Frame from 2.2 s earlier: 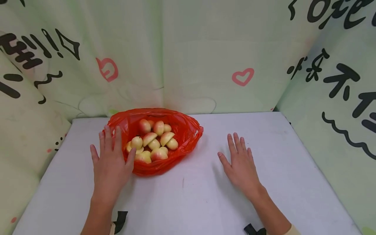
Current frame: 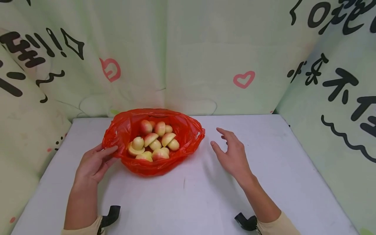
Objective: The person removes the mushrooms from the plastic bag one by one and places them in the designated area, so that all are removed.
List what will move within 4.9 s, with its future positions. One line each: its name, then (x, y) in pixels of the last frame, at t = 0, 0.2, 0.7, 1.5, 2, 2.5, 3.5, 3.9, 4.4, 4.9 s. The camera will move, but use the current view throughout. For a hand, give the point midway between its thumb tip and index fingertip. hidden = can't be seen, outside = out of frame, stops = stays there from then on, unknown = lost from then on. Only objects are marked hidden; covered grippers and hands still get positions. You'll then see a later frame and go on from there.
yellow and red toy mushroom: (170, 141) (170, 141) (170, 141) (170, 141) (170, 141) (169, 140) (170, 139) (171, 137) (172, 135) (176, 133)
right hand: (219, 135) (214, 134) (198, 133) (180, 133) (175, 136) (173, 139) (175, 137) (175, 136) (177, 134) (180, 132)

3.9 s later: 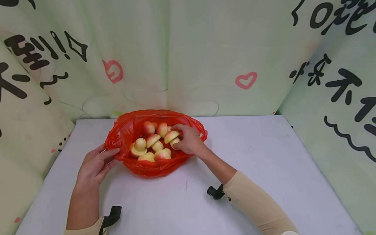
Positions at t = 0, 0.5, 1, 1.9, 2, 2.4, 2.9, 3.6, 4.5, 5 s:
yellow and red toy mushroom: (173, 138) (174, 136) (178, 134) (192, 125) (195, 123) (203, 118) (214, 117) (218, 125) (219, 130) (220, 129)
right hand: (177, 137) (179, 135) (182, 133) (196, 123) (198, 121) (207, 116) (217, 115) (222, 122) (223, 126) (223, 126)

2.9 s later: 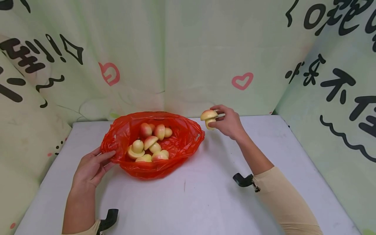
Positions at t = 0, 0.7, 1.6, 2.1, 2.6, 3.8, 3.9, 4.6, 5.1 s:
yellow and red toy mushroom: (210, 118) (215, 126) (216, 130) stops
right hand: (214, 116) (219, 123) (220, 127) (221, 127) (223, 125) (206, 115) (203, 116) (184, 127) (172, 139)

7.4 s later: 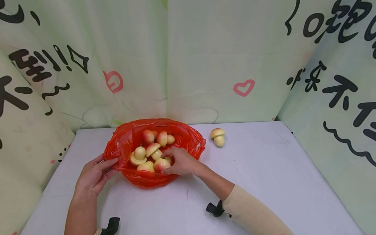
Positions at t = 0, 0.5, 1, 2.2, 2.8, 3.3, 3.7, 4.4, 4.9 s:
yellow and red toy mushroom: (163, 164) (165, 160) (168, 157) (179, 155) (187, 153) (197, 150) (204, 149) (220, 146) (223, 148)
right hand: (167, 164) (170, 158) (172, 156) (183, 155) (190, 153) (200, 149) (207, 149) (223, 144) (225, 147)

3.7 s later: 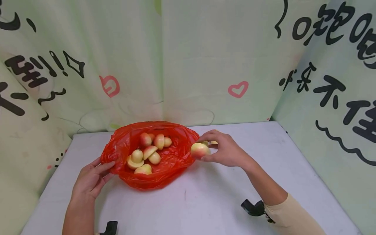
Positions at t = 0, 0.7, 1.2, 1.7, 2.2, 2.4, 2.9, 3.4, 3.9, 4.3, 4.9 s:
yellow and red toy mushroom: (200, 150) (216, 146) (219, 149) (217, 153) stops
right hand: (203, 150) (218, 145) (221, 148) (219, 152) (220, 153) (219, 153) (220, 151) (220, 150) (221, 149) (222, 147) (212, 139)

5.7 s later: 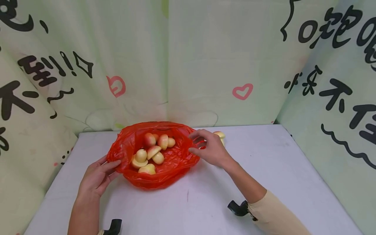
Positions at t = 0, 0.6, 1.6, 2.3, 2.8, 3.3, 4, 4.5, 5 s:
yellow and red toy mushroom: (166, 142) (166, 142) (165, 142) (164, 142) (165, 142) (166, 144) (168, 147) (174, 145) (190, 137)
right hand: (194, 143) (180, 140) (171, 141) (168, 141) (168, 141) (169, 144) (171, 146) (178, 145) (193, 138)

